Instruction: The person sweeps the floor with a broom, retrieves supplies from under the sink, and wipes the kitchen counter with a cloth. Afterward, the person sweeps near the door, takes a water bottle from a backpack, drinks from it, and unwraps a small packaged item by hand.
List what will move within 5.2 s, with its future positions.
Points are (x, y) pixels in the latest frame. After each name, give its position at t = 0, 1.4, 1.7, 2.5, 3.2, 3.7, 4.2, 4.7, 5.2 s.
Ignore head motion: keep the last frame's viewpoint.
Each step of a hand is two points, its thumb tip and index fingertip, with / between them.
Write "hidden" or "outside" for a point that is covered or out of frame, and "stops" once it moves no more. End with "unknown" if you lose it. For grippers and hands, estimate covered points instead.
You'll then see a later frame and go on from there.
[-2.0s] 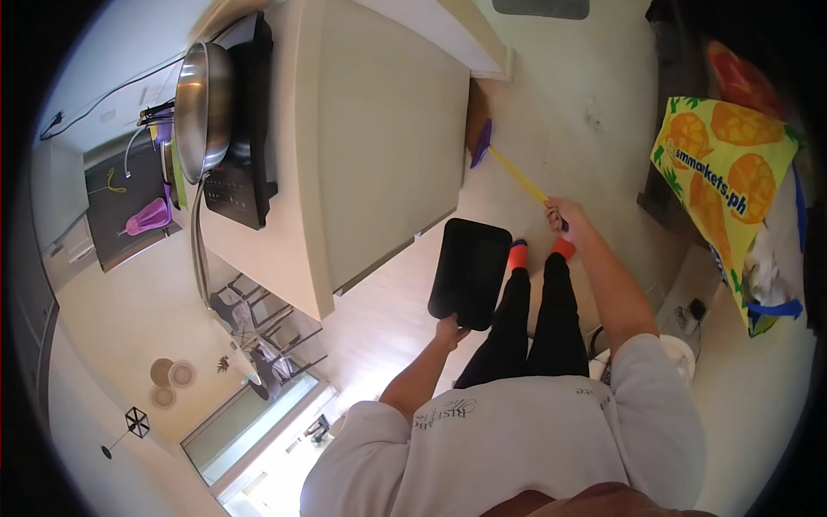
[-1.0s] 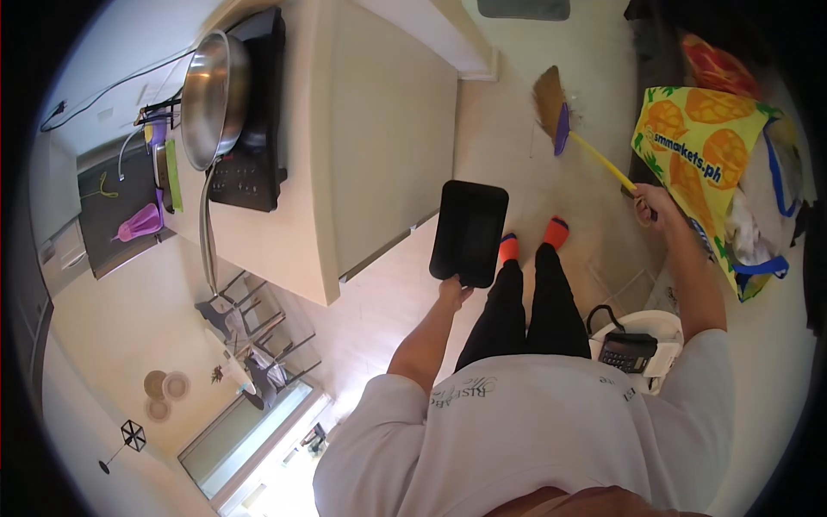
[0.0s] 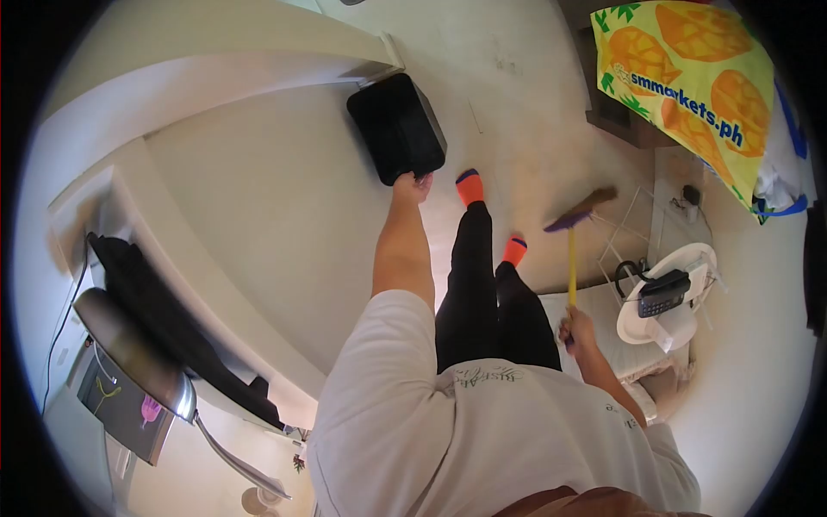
broom with yellow handle: (571, 230) (664, 212) (615, 238) (613, 326) (630, 356) stops
black trash bin: (397, 128) (389, 113) stops
left hand: (408, 172)/(418, 169) (462, 251)/(428, 234) (463, 253)/(429, 234) (616, 289)/(612, 269) (643, 331)/(643, 324) (672, 324)/(684, 318) (689, 328)/(682, 311) (695, 333)/(682, 314) (693, 330)/(682, 307)
right hand: (570, 306)/(569, 315) (636, 244)/(632, 248) (587, 306)/(584, 305) (602, 387)/(604, 381) (644, 361)/(647, 355) (655, 343)/(658, 333) (668, 342)/(663, 330) (686, 346)/(675, 335) (682, 342)/(673, 333)

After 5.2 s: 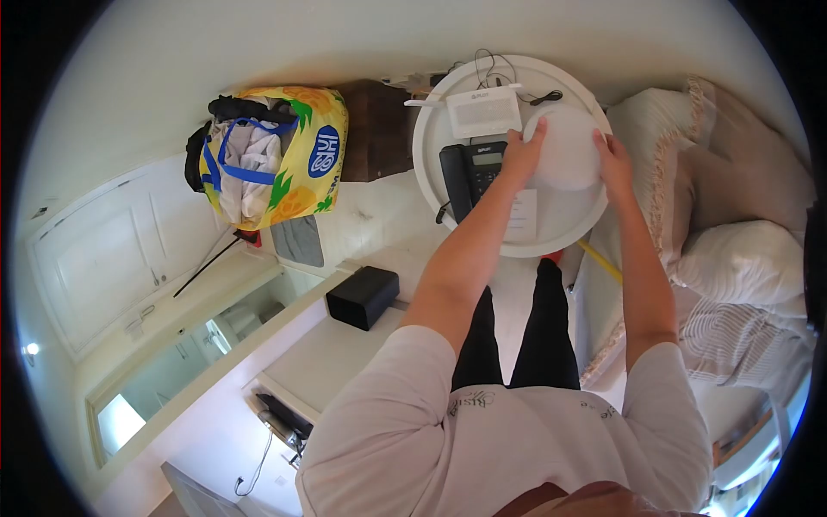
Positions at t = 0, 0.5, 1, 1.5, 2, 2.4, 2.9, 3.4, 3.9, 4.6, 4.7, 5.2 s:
round white diffuser cover: (565, 146) (568, 145) (565, 254) (556, 224) (559, 215) (513, 394) hidden hidden hidden hidden hidden hidden
narrow white cabinet door: hidden hidden hidden hidden hidden (412, 431) (412, 431) (415, 420) (426, 414) (438, 388) stops
wide white cabinet door: hidden hidden hidden hidden hidden (411, 459) (411, 459) (411, 459) (411, 459) (411, 459) (408, 461) (426, 470)
left hand: (540, 121)/(522, 134) (546, 112)/(531, 131) (549, 258)/(523, 236) (532, 216)/(519, 220) (445, 335)/(441, 323) (451, 468)/(454, 461) outside/(462, 510) (477, 516)/(479, 511) (482, 515)/(485, 510) (413, 506)/(409, 505) (401, 502)/(400, 499) (424, 507)/(424, 508)
right hand: (595, 132)/(598, 138) (588, 128)/(602, 127) (583, 255)/(606, 230) (573, 216)/(594, 202) (594, 215)/(599, 193) (448, 390)/(431, 380) (427, 466)/(420, 460) (404, 489)/(390, 491) (427, 501)/(417, 502) (407, 498)/(397, 500) (404, 493)/(392, 497) (449, 516)/(440, 514)

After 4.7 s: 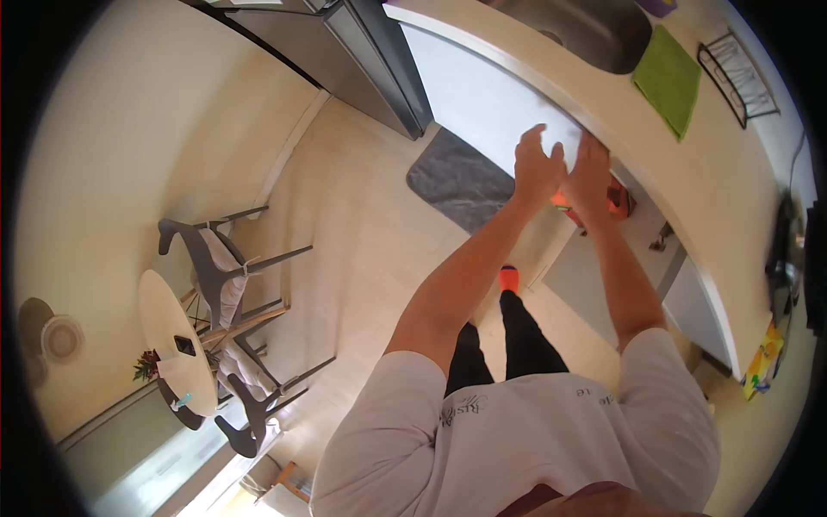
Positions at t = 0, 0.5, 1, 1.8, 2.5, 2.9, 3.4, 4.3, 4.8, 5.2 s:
wide white cabinet door: (488, 103) (441, 129) (372, 156) (355, 157) (359, 149) (358, 127) (387, 114) stops
small white bottle: hidden hidden hidden hidden hidden (525, 96) (501, 311) outside outside (692, 504)
left hand: (559, 149)/(540, 125) (473, 194)/(432, 160) (319, 166)/(298, 183) (237, 212)/(223, 229) (233, 201)/(214, 208) (280, 154)/(281, 172) (337, 192)/(318, 172) outside outside (686, 507)/(688, 503)
right hand: (563, 160)/(586, 128) (438, 295)/(436, 252) (502, 193)/(505, 186) (571, 96)/(566, 85) (583, 100)/(585, 94) (529, 103)/(533, 97) (525, 315)/(539, 303) outside outside outside/(687, 516)

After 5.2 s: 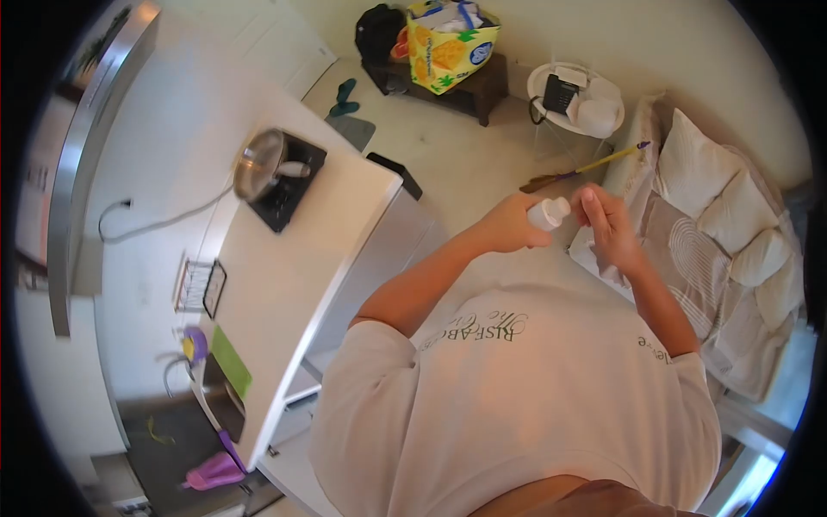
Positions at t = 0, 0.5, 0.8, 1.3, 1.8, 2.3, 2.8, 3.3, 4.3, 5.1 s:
small white bottle: (547, 215) (563, 71) (572, 14) (579, 2) (597, 18) (605, 47) (624, 85) (617, 82) (617, 80) (590, 34)
left hand: (546, 241)/(546, 229) (577, 81)/(566, 75) (582, 13)/(567, 7) outside (591, 9)/(592, 7) (602, 34)/(596, 35) (565, 40)/(563, 51) (548, 53)/(548, 67) (552, 55)/(552, 68) (555, 51)/(547, 51)
right hand: (582, 194)/(575, 212) (570, 79)/(574, 70) (575, 34)/(566, 19) (582, 15)/(575, 9) (597, 31)/(593, 27) (605, 60)/(600, 55) (622, 87)/(629, 84) (619, 84)/(621, 79) (618, 82)/(622, 78) (594, 36)/(581, 30)

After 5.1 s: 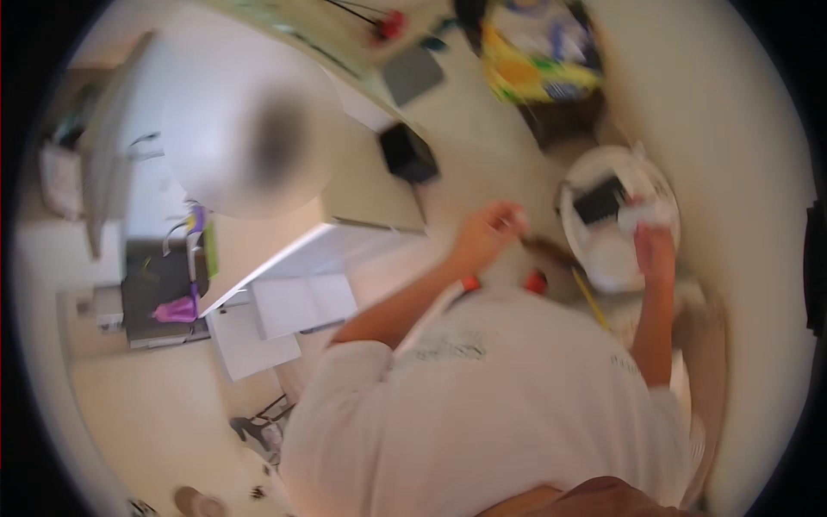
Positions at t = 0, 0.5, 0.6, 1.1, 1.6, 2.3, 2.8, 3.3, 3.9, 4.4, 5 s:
small white bottle: (643, 216) (415, 262) (376, 251) (292, 398) (256, 390) (307, 348) (566, 309) (663, 268) (669, 256) (506, 235) (282, 394)
left hand: (521, 226)/(519, 214) (354, 268)/(353, 248) (323, 302)/(319, 283) (279, 408)/(276, 403) (244, 400)/(245, 400) (277, 391)/(279, 388) (356, 335)/(357, 331) (466, 274)/(457, 273) (477, 269)/(466, 269) (424, 280)/(422, 265) (276, 406)/(276, 404)
right hand: (641, 227)/(644, 196) (419, 272)/(407, 241) (379, 272)/(371, 241) (301, 404)/(297, 383) (266, 393)/(259, 380) (307, 360)/(308, 343) (549, 317)/(571, 303) (668, 276)/(671, 275) (673, 264)/(677, 262) (501, 255)/(501, 229) (291, 395)/(278, 385)

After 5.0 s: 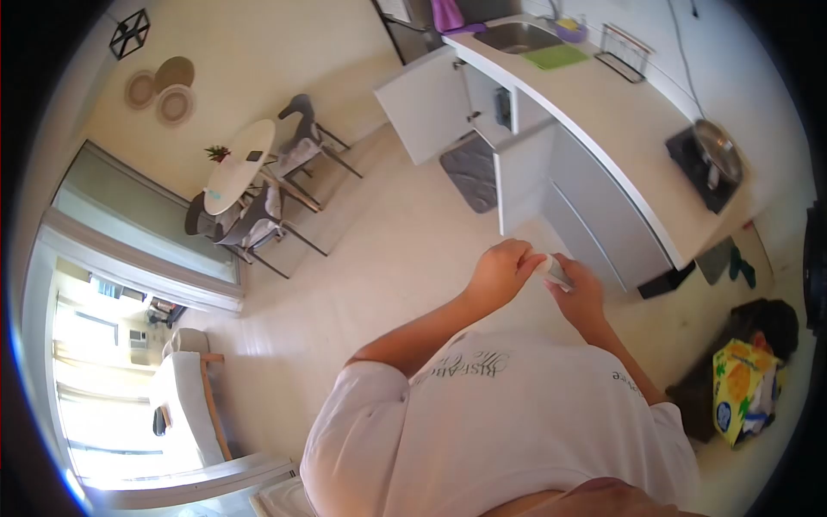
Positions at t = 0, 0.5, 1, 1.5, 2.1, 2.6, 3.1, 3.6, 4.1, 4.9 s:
wide white cabinet door: (425, 105) (425, 105) (425, 105) (425, 105) (416, 98) stops
small white bottle: (554, 271) (435, 172) (402, 81) (418, 95) (544, 118) hidden hidden hidden hidden hidden
left hand: (533, 263)/(529, 258) (419, 142)/(407, 127) (394, 73)/(390, 72) (396, 68)/(392, 62) (392, 70)/(386, 77) (374, 71)/(365, 71) (375, 70)/(363, 69) (367, 72)/(357, 71) (373, 69)/(360, 71) (392, 66)/(386, 78)
right hand: (550, 283)/(558, 256) (430, 181)/(428, 171) (403, 91)/(401, 91) (417, 95)/(422, 92) (543, 116)/(551, 120) (560, 121)/(567, 119) (552, 119)/(560, 118) (552, 119)/(559, 118) (526, 134)/(533, 135) (524, 133)/(529, 132)

